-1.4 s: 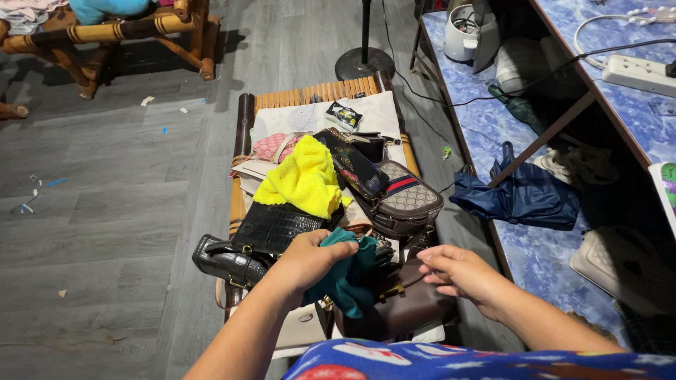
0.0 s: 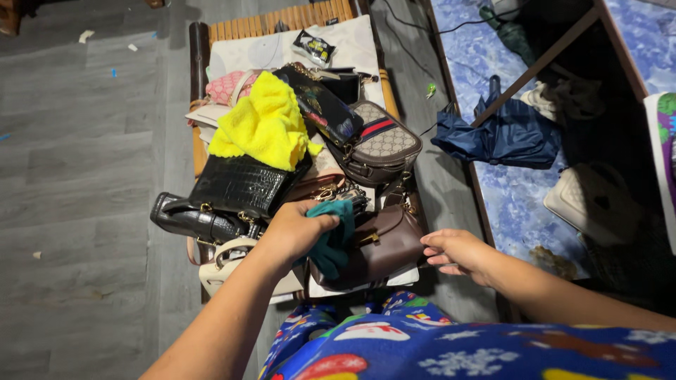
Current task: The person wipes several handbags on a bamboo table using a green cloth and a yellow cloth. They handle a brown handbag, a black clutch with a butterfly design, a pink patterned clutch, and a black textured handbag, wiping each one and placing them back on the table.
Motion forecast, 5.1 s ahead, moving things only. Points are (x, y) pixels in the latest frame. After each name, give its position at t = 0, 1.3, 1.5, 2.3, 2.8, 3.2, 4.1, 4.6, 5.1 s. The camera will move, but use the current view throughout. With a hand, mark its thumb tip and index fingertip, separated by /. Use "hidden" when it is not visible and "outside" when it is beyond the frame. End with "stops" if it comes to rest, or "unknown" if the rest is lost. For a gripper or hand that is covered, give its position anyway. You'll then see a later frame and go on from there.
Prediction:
brown leather handbag: (378, 248) (379, 247) (377, 252) (447, 254) (377, 203) (393, 233) (453, 268) (381, 233) (379, 228)
green cloth: (332, 236) (336, 227) (333, 227) (332, 208) (280, 155) (308, 195) (387, 205) (315, 183) (333, 141)
left hand: (335, 220)/(337, 221) (338, 208)/(343, 208) (340, 205)/(346, 205) (338, 160)/(354, 181) (275, 95)/(289, 103) (306, 138)/(319, 144) (415, 179)/(412, 170) (280, 159)/(279, 169) (325, 145)/(312, 151)
right hand: (427, 241)/(424, 243) (408, 230)/(418, 245) (404, 246)/(424, 251) (508, 234)/(487, 202) (411, 212)/(421, 171) (415, 253)/(417, 192) (432, 243)/(414, 216) (420, 234)/(395, 195) (418, 222)/(391, 186)

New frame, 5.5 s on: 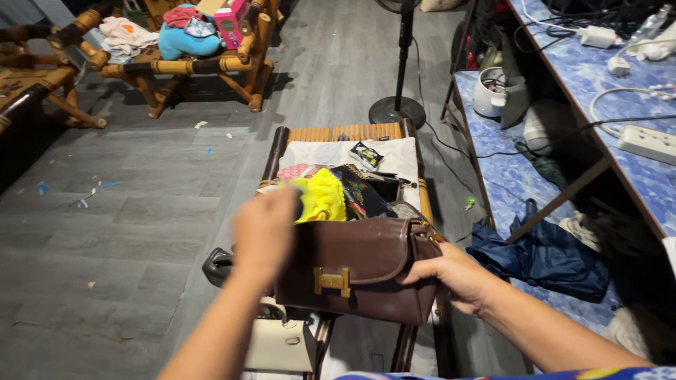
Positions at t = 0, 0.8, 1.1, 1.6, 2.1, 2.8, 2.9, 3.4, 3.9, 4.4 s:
brown leather handbag: (354, 269) (369, 271) (377, 259) (358, 250) (346, 264) (411, 302) (408, 296) (411, 294) (412, 287) (417, 286)
green cloth: (294, 201) (271, 245) (279, 245) (256, 270) (327, 204) (396, 239) (391, 238) (380, 210) (385, 208) (330, 218)
left hand: (290, 191)/(292, 207) (251, 210)/(269, 225) (267, 198)/(302, 214) (287, 201)/(308, 223) (356, 221)/(326, 209) (425, 216)/(403, 207) (414, 213)/(387, 203) (393, 227)/(379, 211) (378, 210)/(369, 203) (341, 188)/(359, 218)
right hand: (407, 278)/(392, 251) (433, 279)/(415, 255) (449, 266)/(424, 259) (432, 244)/(411, 246) (402, 191)/(356, 232) (428, 221)/(397, 253) (428, 227)/(404, 244) (434, 233)/(410, 248) (438, 233)/(410, 251) (464, 253)/(432, 259)

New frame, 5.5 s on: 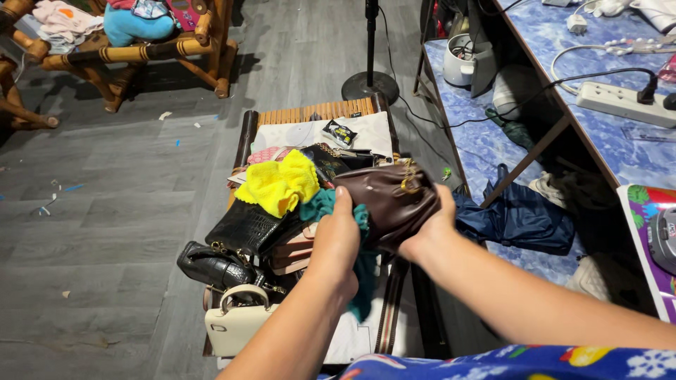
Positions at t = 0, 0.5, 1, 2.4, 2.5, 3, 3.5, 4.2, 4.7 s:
brown leather handbag: (386, 203) (405, 211) (400, 204) (369, 285) (362, 287) (361, 312) (362, 286) (327, 290) (352, 288)
green cloth: (343, 232) (341, 202) (328, 215) (373, 223) (365, 222) (348, 254) (362, 275) (326, 207) (329, 232)
left hand: (341, 189)/(364, 208) (425, 239)/(354, 201) (365, 188)/(358, 187) (398, 247)/(405, 219) (395, 236)/(394, 215) (362, 290)/(358, 287) (356, 287)/(365, 278) (345, 225)/(347, 199) (329, 264)/(355, 247)
right hand: (419, 175)/(379, 165) (419, 193)/(406, 201) (431, 196)/(457, 241) (408, 235)/(386, 233) (395, 242)/(377, 238) (401, 247)/(376, 259) (388, 230)/(373, 230) (350, 229)/(343, 225) (364, 226)/(358, 215)

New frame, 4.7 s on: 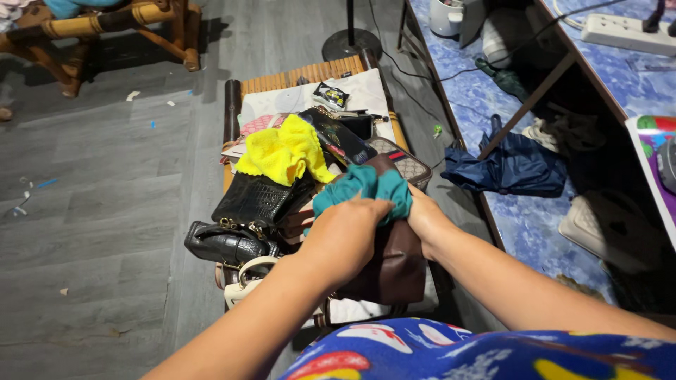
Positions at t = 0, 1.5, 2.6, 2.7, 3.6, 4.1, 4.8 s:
brown leather handbag: (389, 248) (401, 237) (441, 206) (441, 208) (398, 204) (364, 270) (385, 246)
green cloth: (364, 192) (496, 131) (334, 203) (336, 202) (314, 208) stops
yellow cloth: (283, 151) (283, 151) (283, 151) (283, 151) (285, 155) (384, 190) (385, 159)
left hand: (369, 225)/(393, 205) (411, 151)/(396, 139) (333, 196)/(326, 186) (337, 199)/(328, 189) (270, 147)/(268, 145) (394, 199)/(370, 176) (397, 182)/(396, 175)
right hand: (392, 186)/(382, 176) (412, 195)/(422, 145) (469, 174)/(455, 176) (468, 178)/(462, 178) (419, 168)/(421, 168) (387, 175)/(363, 175) (396, 154)/(372, 156)

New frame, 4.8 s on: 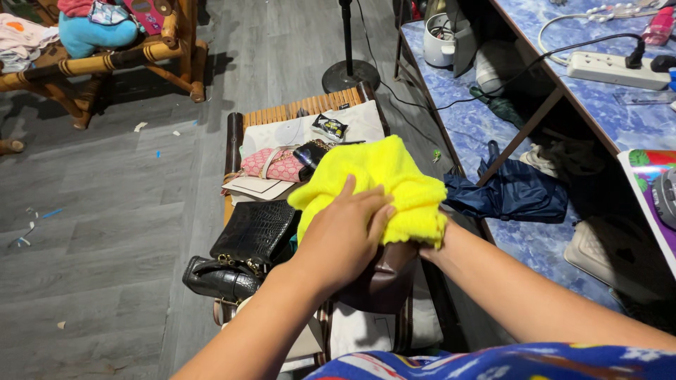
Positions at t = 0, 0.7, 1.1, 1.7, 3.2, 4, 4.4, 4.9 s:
brown leather handbag: (380, 274) (377, 246) (371, 295) (365, 275) (367, 273) (380, 240) (370, 260) (380, 267)
yellow cloth: (375, 190) (292, 185) (348, 215) (320, 196) (345, 202) (280, 208) (376, 180) (372, 191)
left hand: (388, 212)/(387, 205) (226, 157)/(261, 160) (377, 228)/(366, 201) (339, 190)/(345, 169) (344, 217)/(323, 193) (257, 179)/(263, 182) (366, 178)/(359, 156) (370, 213)/(365, 193)
right hand: (389, 181)/(367, 183) (386, 196)/(378, 195) (370, 226)/(358, 225) (352, 226)/(341, 213) (378, 216)/(374, 199) (401, 199)/(392, 202) (386, 196)/(369, 195) (396, 186)/(378, 188)

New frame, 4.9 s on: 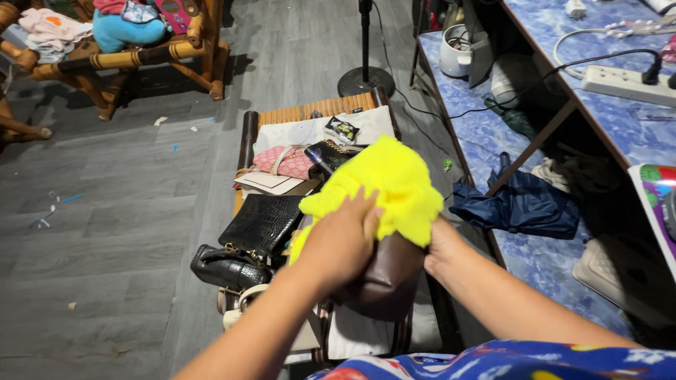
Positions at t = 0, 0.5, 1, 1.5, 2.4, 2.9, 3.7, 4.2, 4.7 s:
brown leather handbag: (382, 269) (381, 296) (401, 262) (386, 221) (378, 254) (374, 269) (372, 264) (367, 252) (362, 258)
yellow cloth: (378, 192) (381, 227) (378, 209) (277, 270) (306, 223) (314, 234) (318, 221) (302, 233) (322, 308)
left hand: (376, 215)/(373, 195) (372, 242)/(371, 212) (382, 238)/(366, 215) (246, 249)/(272, 245) (333, 246)/(330, 238) (334, 257)/(335, 247) (338, 248)/(340, 233) (328, 234)/(333, 241) (320, 255)/(346, 273)
right hand: (403, 190)/(386, 192) (400, 192)/(374, 194) (415, 193)/(397, 195) (426, 178)/(400, 185) (400, 211)/(399, 213) (380, 218)/(388, 218) (373, 216)/(399, 212) (392, 209)/(396, 203) (381, 222)/(361, 260)

